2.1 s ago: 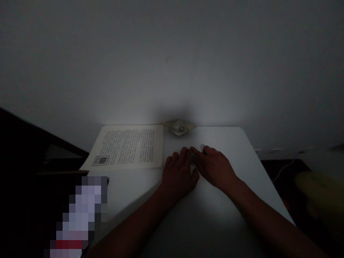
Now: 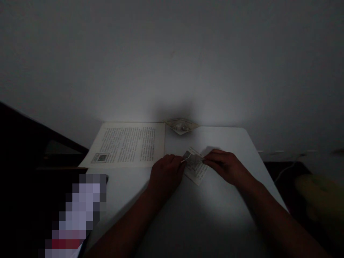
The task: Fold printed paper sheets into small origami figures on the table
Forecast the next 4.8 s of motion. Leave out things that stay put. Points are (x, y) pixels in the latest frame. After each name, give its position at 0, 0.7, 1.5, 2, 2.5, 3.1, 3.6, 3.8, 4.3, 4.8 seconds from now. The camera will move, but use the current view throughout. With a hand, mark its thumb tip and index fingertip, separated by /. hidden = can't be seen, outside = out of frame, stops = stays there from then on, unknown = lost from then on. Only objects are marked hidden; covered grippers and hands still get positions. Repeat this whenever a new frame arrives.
folded printed paper sheet: (195, 165) (195, 170) (197, 170) (196, 171) (196, 171) (198, 174) (200, 183) (196, 172) (196, 170) (199, 171)
left hand: (184, 164)/(183, 163) (183, 161)/(181, 163) (190, 164)/(190, 157) (191, 164)/(190, 158) (191, 164)/(190, 158) (192, 166)/(191, 160) (190, 162)/(187, 170) (182, 155)/(182, 164) stops
right hand: (205, 163)/(202, 164) (202, 159)/(204, 164) (201, 158)/(203, 163) (199, 158)/(198, 158) (198, 158)/(198, 157) (198, 159)/(200, 157) (198, 168)/(201, 158) (200, 166)/(199, 155) (196, 170)/(192, 161) (198, 169)/(193, 161)

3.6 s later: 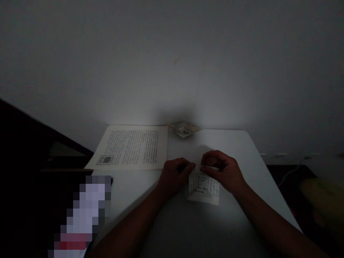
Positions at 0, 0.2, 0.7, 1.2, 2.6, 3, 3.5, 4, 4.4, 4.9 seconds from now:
folded printed paper sheet: (203, 185) (199, 174) (199, 172) (202, 173) (196, 183) (198, 168) (190, 163) (190, 163) (194, 165) (199, 176)
left hand: (193, 164)/(190, 172) (185, 157)/(185, 166) (185, 157)/(185, 166) (186, 158)/(187, 167) (187, 159)/(184, 170) (195, 171)/(193, 160) (194, 162)/(191, 160) (191, 161)/(191, 160) (196, 165)/(193, 165) (201, 171)/(198, 167)
right hand: (202, 170)/(204, 160) (204, 168)/(202, 157) (200, 171)/(195, 163) (201, 171)/(196, 163) (208, 170)/(212, 172) (212, 162)/(216, 165) (207, 160)/(210, 165) (206, 160)/(210, 164) (205, 162)/(206, 156) (208, 161)/(208, 167)

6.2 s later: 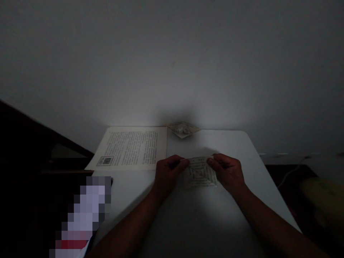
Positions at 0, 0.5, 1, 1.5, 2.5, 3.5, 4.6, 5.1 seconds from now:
folded printed paper sheet: (200, 173) (201, 172) (199, 172) (200, 172) (195, 168) (196, 170) (186, 161) (188, 161)
left hand: (188, 161)/(188, 165) (186, 159)/(187, 164) (186, 160)/(184, 162) (191, 163)/(191, 166) (197, 168)/(196, 166) (196, 168)/(197, 169) (186, 159)/(186, 159) (189, 160)/(189, 162)
right hand: (208, 160)/(210, 167) (209, 160)/(210, 164) (208, 160)/(209, 165) (207, 160)/(209, 166) (197, 172)/(198, 161) (200, 172)/(207, 159) (204, 166)/(208, 161) (205, 164)/(210, 165)

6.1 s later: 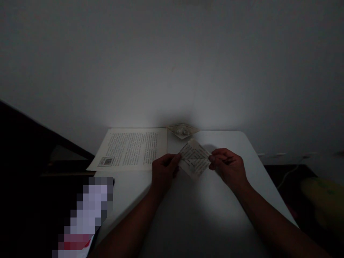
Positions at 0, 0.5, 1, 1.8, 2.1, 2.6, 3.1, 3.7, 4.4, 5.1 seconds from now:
folded printed paper sheet: (194, 158) (197, 155) (209, 183) (199, 173) (201, 173) (190, 156) (198, 155) (195, 153) (200, 170) (197, 165)
left hand: (181, 155)/(181, 162) (180, 154)/(181, 163) (193, 165)/(189, 176) (199, 183)/(195, 161) (192, 178)/(188, 156) (181, 162)/(178, 156) (182, 160)/(182, 156) (183, 158)/(184, 160) (196, 178)/(200, 172) (196, 175)/(200, 172)
right hand: (210, 159)/(212, 156) (217, 156)/(212, 160) (205, 173)/(204, 159) (210, 168)/(206, 162) (209, 164)/(206, 154) (211, 163)/(209, 155) (212, 161)/(211, 156) (211, 159)/(209, 158) (202, 177)/(201, 172) (201, 179)/(200, 173)

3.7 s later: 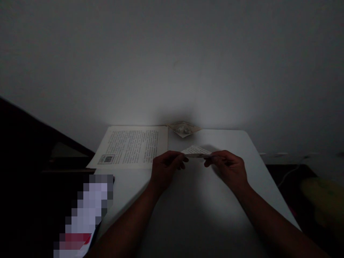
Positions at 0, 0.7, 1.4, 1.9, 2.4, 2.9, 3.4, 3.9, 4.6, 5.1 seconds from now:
folded printed paper sheet: (196, 152) (201, 169) (198, 163) (197, 155) (197, 153) (198, 152) (200, 156) (203, 158) (198, 177) (196, 177)
left hand: (184, 156)/(185, 158) (197, 177)/(201, 170) (197, 174)/(201, 170) (189, 160)/(191, 161) (185, 157)/(187, 160) (184, 157)/(186, 162) (189, 160)/(188, 167) (193, 165)/(184, 169) (195, 166)/(193, 172) (194, 165)/(196, 171)
right hand: (212, 158)/(210, 157) (203, 176)/(202, 171) (202, 177)/(201, 171) (210, 162)/(208, 160) (212, 157)/(209, 158) (211, 157)/(209, 160) (213, 157)/(215, 165) (216, 157)/(220, 164) (209, 171)/(216, 175) (205, 172)/(210, 174)

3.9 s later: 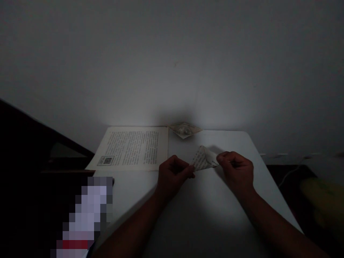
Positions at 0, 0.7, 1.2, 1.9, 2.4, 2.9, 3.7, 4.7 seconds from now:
folded printed paper sheet: (204, 160) (200, 179) (197, 178) (195, 177) (195, 175) (203, 183) (204, 181) (202, 177)
left hand: (195, 167)/(185, 171) (196, 168)/(194, 174) (196, 167)/(197, 172) (192, 163)/(192, 173) (189, 162)/(183, 177) (196, 170)/(194, 183) (196, 170)/(197, 182) (195, 166)/(194, 178)
right hand: (218, 158)/(222, 166) (210, 172)/(218, 177) (207, 173)/(211, 175) (209, 167)/(212, 169) (211, 162)/(206, 164) (214, 163)/(215, 174) (210, 166)/(209, 179) (204, 171)/(208, 189)

